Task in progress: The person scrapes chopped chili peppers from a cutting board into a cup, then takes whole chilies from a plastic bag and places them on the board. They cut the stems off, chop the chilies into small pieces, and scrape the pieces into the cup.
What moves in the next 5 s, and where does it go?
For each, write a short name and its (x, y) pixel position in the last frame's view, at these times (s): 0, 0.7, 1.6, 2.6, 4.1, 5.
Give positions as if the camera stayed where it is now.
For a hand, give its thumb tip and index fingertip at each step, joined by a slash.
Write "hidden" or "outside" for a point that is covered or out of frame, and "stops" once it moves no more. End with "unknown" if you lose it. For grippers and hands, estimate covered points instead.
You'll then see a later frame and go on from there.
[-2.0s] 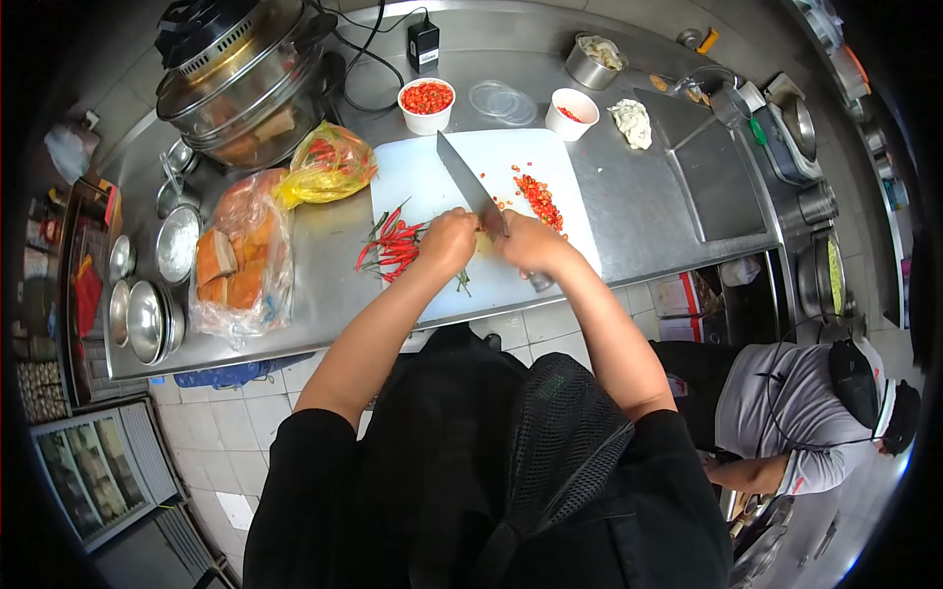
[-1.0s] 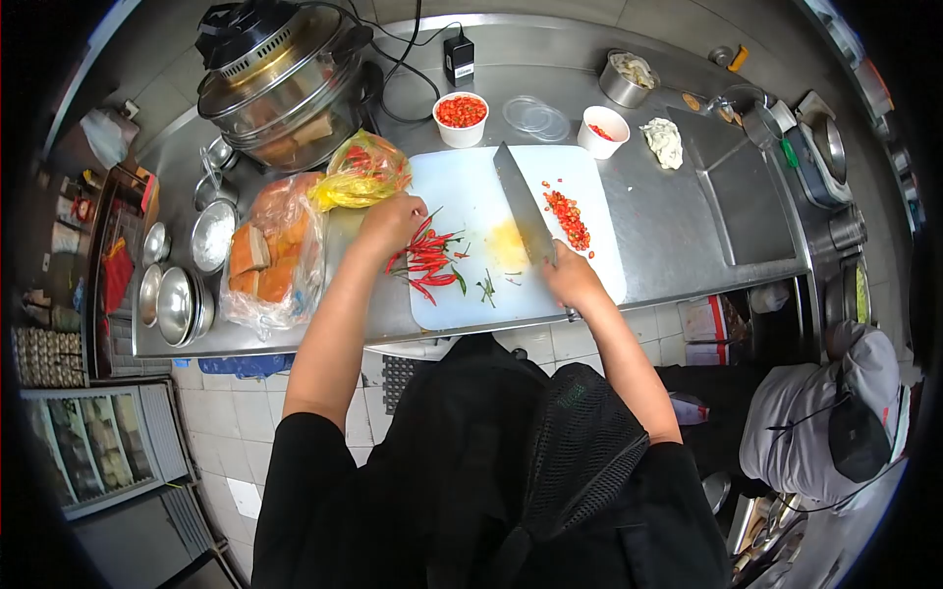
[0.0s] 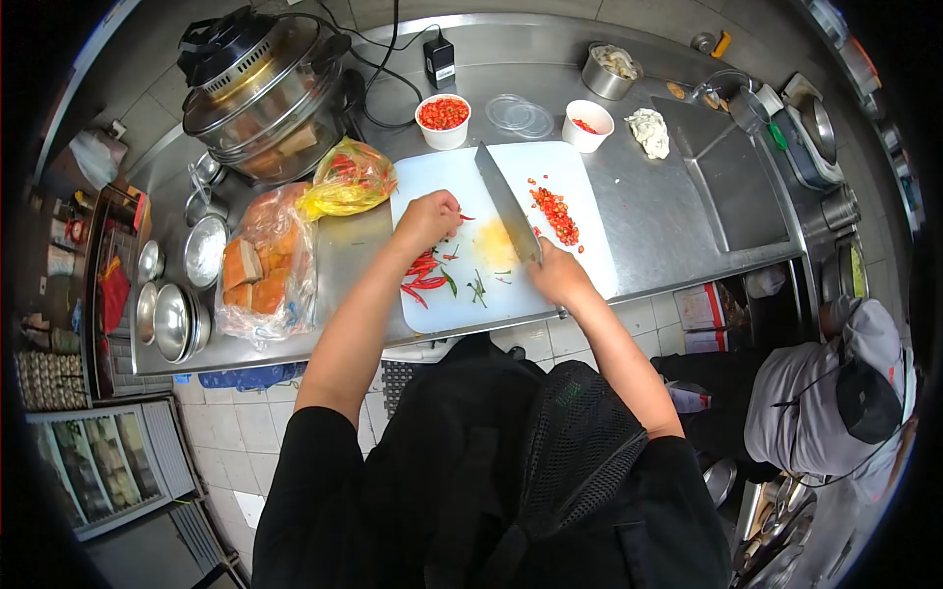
steel cleaver: (508, 208) (492, 196) (491, 192) (491, 194) (526, 206) (527, 204)
red chili pepper: (463, 216) (491, 228) (498, 232) hidden hidden hidden
left hand: (458, 218)/(455, 221) (483, 229)/(480, 230) (492, 232)/(489, 232) (491, 233)/(489, 232) (467, 234)/(464, 233) (432, 235)/(429, 231)
right hand: (533, 264)/(539, 249) (520, 245)/(524, 236) (519, 243)/(522, 233) (514, 249)/(517, 237) (539, 266)/(538, 260) (539, 265)/(538, 260)

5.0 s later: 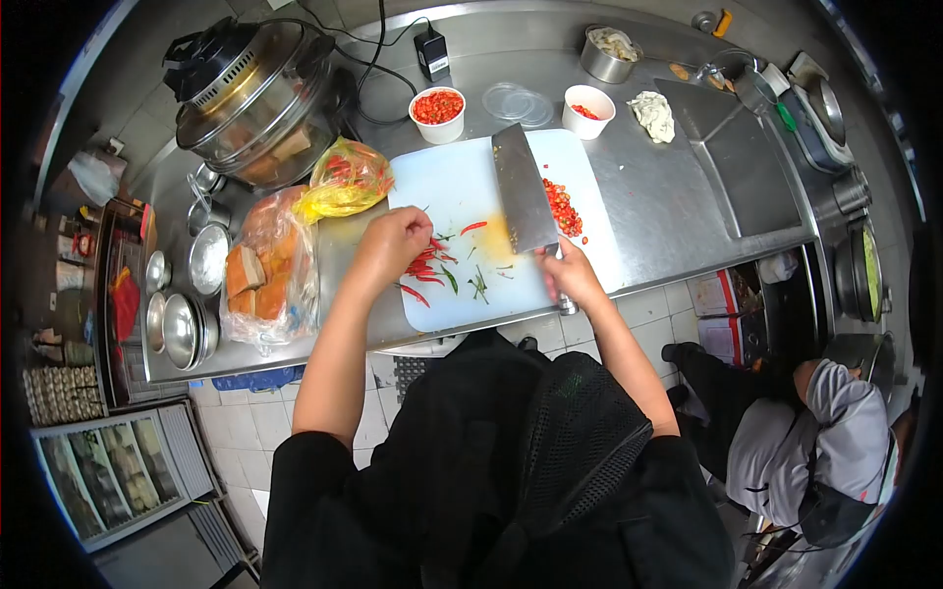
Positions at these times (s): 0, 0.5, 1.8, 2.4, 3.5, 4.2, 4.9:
steel cleaver: (526, 196) (527, 196) (527, 195) (526, 192) (497, 189) (497, 189) (505, 191)
red chili pepper: (473, 227) (473, 227) (473, 227) (483, 223) (505, 234) stops
red chili pepper: (433, 244) (475, 235) (476, 234) (480, 230) (505, 238) stops
green chili pepper: (449, 278) (449, 278) (470, 213) hidden hidden hidden (503, 227)
left hand: (426, 234)/(424, 230) (452, 237)/(458, 230) (460, 219)/(458, 211) (472, 233)/(471, 227) (494, 238)/(497, 235) (498, 240)/(501, 237) (498, 241)/(494, 228)
right hand: (540, 259)/(540, 254) (539, 259)/(538, 253) (541, 259)/(541, 254) (539, 256)/(541, 250) (527, 239)/(533, 232) (525, 236)/(532, 233) (531, 240)/(534, 234)

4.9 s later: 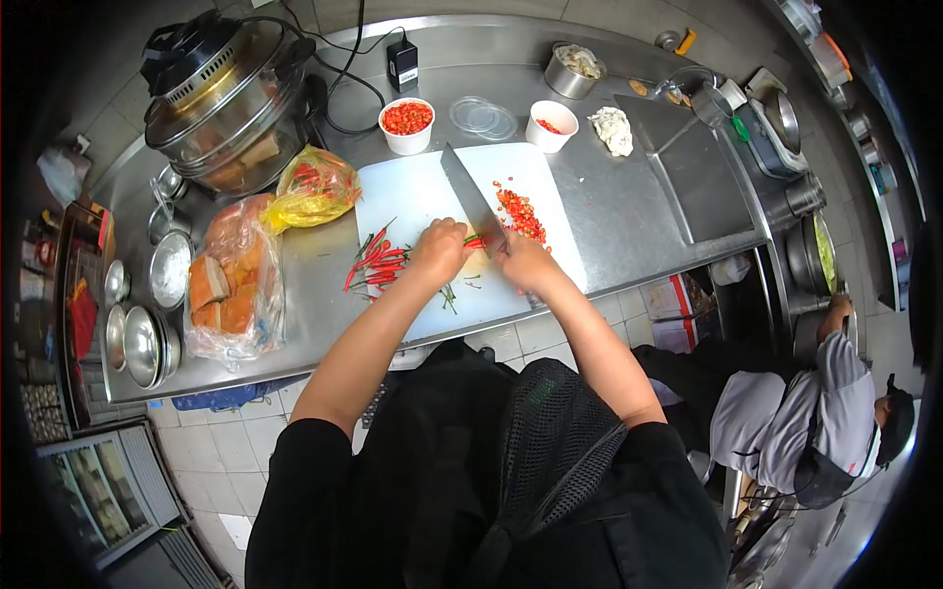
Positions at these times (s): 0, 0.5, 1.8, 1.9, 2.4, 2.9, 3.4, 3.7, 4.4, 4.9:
steel cleaver: (474, 202) (468, 200) (469, 204) (470, 204) (469, 208) (469, 203) (468, 204) (476, 208) (474, 232) (455, 233)
left hand: (466, 251)/(462, 238) (471, 244)/(469, 242) (471, 250)/(467, 245) (470, 251)/(463, 246) (467, 246)/(464, 245) (465, 245)/(463, 246) (464, 245)/(463, 247) (454, 246)/(455, 247) (436, 298)/(441, 282) (386, 322)/(385, 316)
right hand: (501, 249)/(502, 244) (495, 240)/(500, 236) (494, 257)/(496, 247) (493, 254)/(497, 248) (496, 261)/(495, 258) (498, 255)/(500, 248) (493, 259)/(493, 249) (496, 257)/(496, 238) (511, 279)/(503, 262) (497, 291)/(492, 268)

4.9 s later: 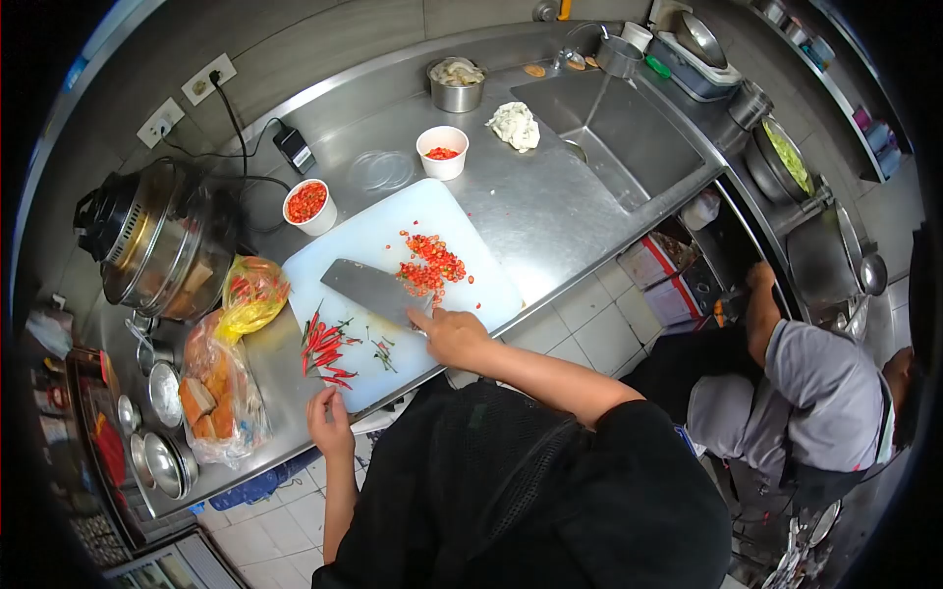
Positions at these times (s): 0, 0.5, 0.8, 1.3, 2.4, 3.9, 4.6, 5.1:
steel cleaver: (379, 294) (383, 299) (383, 299) (383, 299) (385, 295) (381, 274) (367, 264) (372, 263)
red chili pepper: hidden hidden hidden hidden (302, 328) (386, 302) (391, 300) hidden
left hand: (338, 397)/(336, 392) (353, 452)/(357, 454) (404, 502)/(403, 509) (379, 478)/(384, 484) (302, 340)/(300, 335) (379, 303)/(379, 306) stops
right hand: (428, 339)/(418, 318) (513, 211)/(511, 211) (486, 208)/(485, 210) (472, 208)/(474, 206) (434, 347)/(440, 326) (421, 313)/(421, 296) (401, 301)/(404, 288) (405, 298)/(406, 282)

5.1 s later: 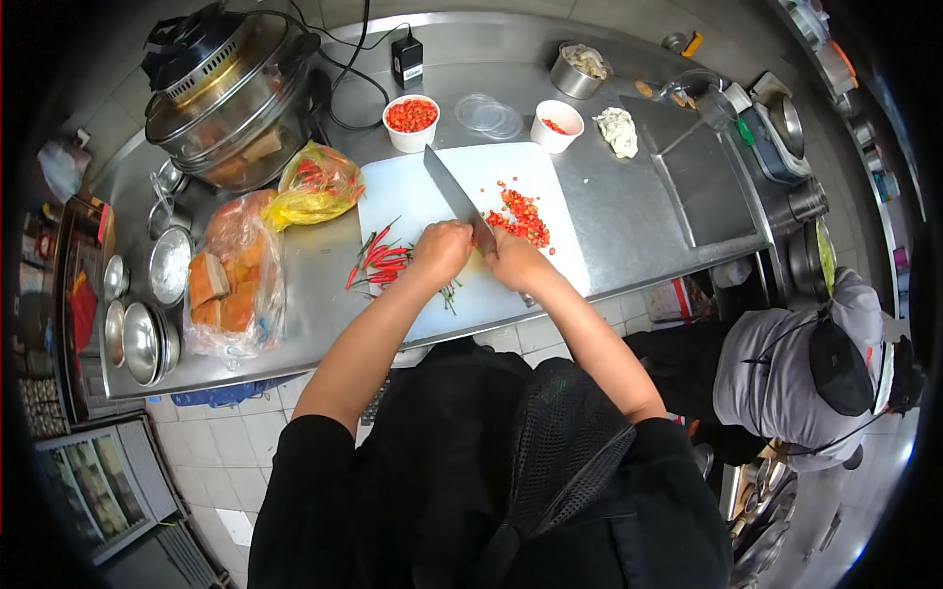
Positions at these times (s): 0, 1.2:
steel cleaver: (460, 200) (482, 204)
left hand: (466, 238)/(463, 239) (378, 232)/(375, 226)
right hand: (492, 245)/(494, 230) (510, 255)/(511, 242)

